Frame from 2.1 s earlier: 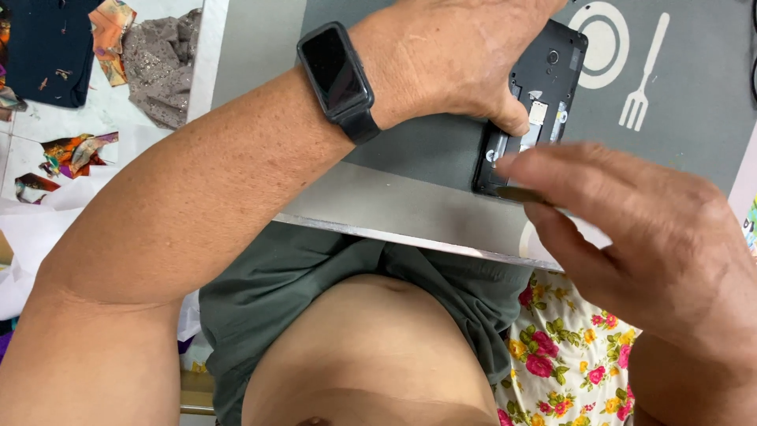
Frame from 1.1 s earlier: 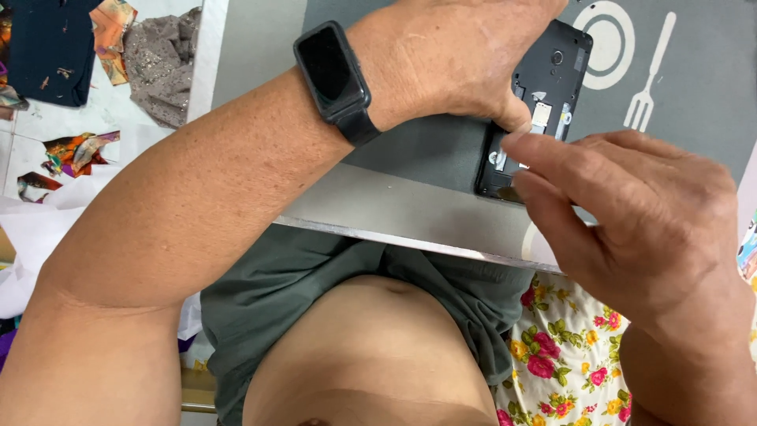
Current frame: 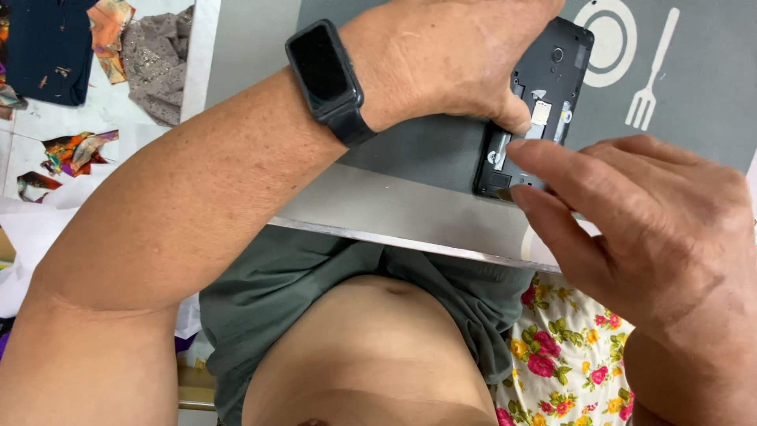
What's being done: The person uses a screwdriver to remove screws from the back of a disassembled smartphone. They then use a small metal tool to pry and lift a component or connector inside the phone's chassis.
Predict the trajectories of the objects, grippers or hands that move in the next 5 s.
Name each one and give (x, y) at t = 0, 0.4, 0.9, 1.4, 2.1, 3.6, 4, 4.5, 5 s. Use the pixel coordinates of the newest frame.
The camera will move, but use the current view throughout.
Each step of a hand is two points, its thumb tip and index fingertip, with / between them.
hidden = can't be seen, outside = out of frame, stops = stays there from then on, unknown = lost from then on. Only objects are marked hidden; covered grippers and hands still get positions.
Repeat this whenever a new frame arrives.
small brass precision screwdriver: (509, 194) (540, 201) (521, 195) (530, 200) (510, 197) (511, 196) (506, 197) (514, 199) (522, 201)
left hand: (513, 118)/(544, 25) (515, 121)/(545, 25) (514, 123)/(537, 30) (515, 121)/(534, 31) (515, 119)/(524, 39) (515, 122)/(519, 43) stops
right hand: (522, 182)/(522, 154) (553, 187)/(528, 171) (536, 187)/(554, 187) (560, 188)/(529, 150) (525, 188)/(524, 158) (521, 192)/(532, 177) (526, 188)/(533, 191) (534, 208)/(497, 183) (531, 198)/(559, 209)

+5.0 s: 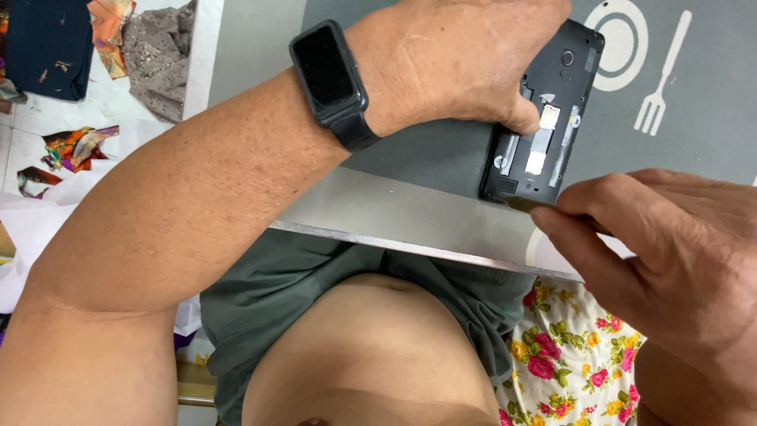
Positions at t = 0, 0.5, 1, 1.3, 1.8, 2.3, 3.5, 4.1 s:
small brass precision screwdriver: (532, 206) (523, 204) (544, 207) (552, 209) (561, 207) (562, 225) hidden hidden
left hand: (524, 122)/(528, 44) (527, 121)/(526, 47) (524, 119)/(521, 51) (524, 120)/(524, 48) (525, 120)/(551, 34) (516, 106)/(513, 46) (523, 140)/outside (516, 138)/outside
right hand: (542, 203)/(570, 215) (547, 188)/(541, 183) (573, 193)/(529, 166) (547, 196)/(534, 169) (547, 196)/(537, 159) (584, 220)/(520, 185) (533, 217)/(513, 183) (553, 217)/(509, 191)

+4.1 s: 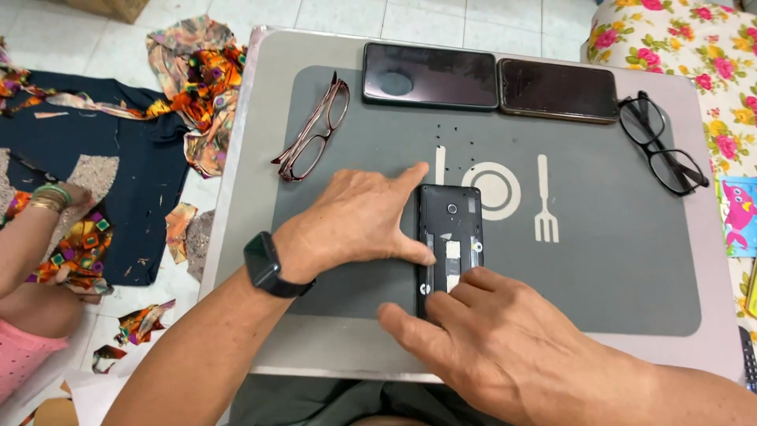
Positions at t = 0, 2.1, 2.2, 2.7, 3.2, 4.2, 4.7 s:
left hand: (431, 265)/(419, 174) (433, 256)/(417, 203) (426, 263)/(419, 203) (422, 270)/(411, 183) stops
right hand: (438, 328)/(392, 314) (435, 309)/(384, 318) (432, 331)/(387, 318) (417, 366)/(402, 340) (405, 385)/(404, 346) (420, 381)/(395, 347) (415, 384)/(389, 348)

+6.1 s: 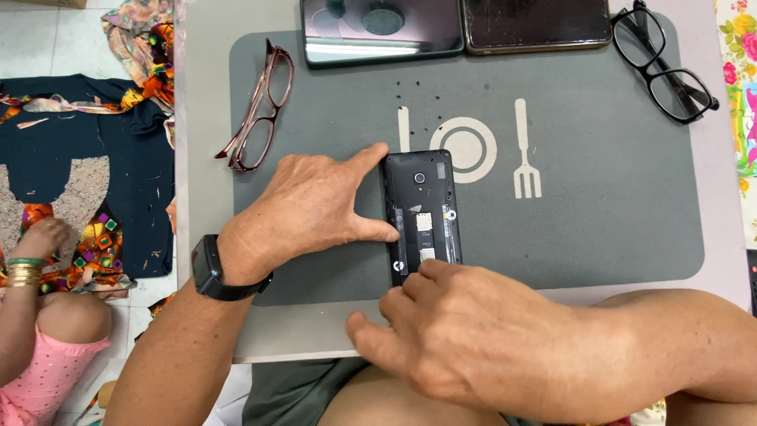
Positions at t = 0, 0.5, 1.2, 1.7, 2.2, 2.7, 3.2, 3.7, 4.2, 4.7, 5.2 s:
small brass precision screwdriver: hidden (475, 48) (463, 58) (463, 61) (457, 105) (459, 114) (456, 118) (450, 120) (407, 153) (432, 156) (409, 167)
left hand: (394, 241)/(375, 160) (394, 237)/(381, 155) (394, 235)/(382, 153) (392, 233)/(383, 152) stops
right hand: (400, 334)/(359, 319) (477, 38)/(478, 4) (464, 52)/(464, 19) (462, 55)/(464, 22) (463, 102)/(452, 67) (454, 121)/(442, 82) (453, 119)/(439, 87) (445, 123)/(426, 93) (417, 143)/(376, 136) (441, 155)/(410, 146) (440, 175)/(419, 178)

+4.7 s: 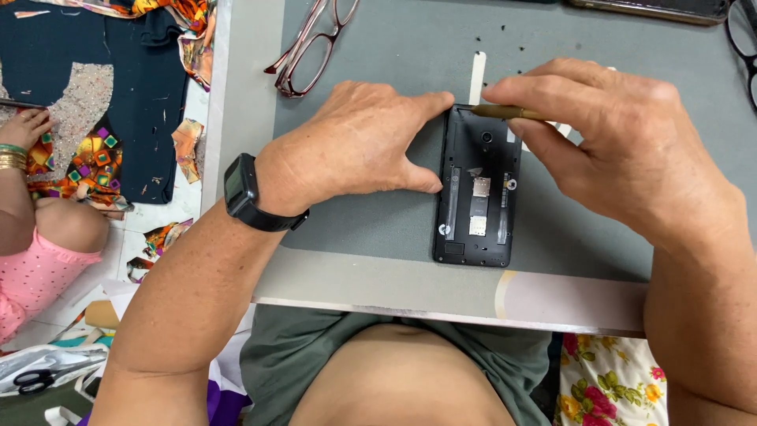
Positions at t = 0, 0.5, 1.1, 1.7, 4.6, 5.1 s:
small brass precision screwdriver: (515, 112) (485, 122) (485, 122) (481, 75) hidden hidden
left hand: (435, 186)/(445, 100) (434, 189)/(444, 103) (433, 189)/(441, 109) (430, 185)/(437, 115) (428, 179)/(437, 108) (429, 179)/(441, 104)
right hand: (524, 113)/(494, 96) (519, 137)/(493, 136) (528, 137)/(497, 139) (476, 58)/(474, 59) unknown

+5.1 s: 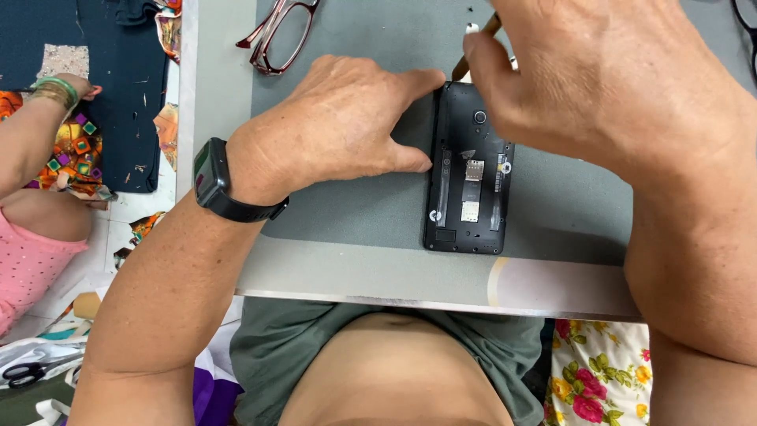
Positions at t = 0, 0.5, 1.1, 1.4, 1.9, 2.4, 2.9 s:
small brass precision screwdriver: hidden (476, 39) (476, 52) stops
left hand: (421, 163)/(434, 82) (422, 162)/(424, 95) (424, 162)/(420, 99) (426, 162)/(421, 97) (424, 162)/(427, 92) (423, 162)/(431, 89) (423, 160)/(436, 81)

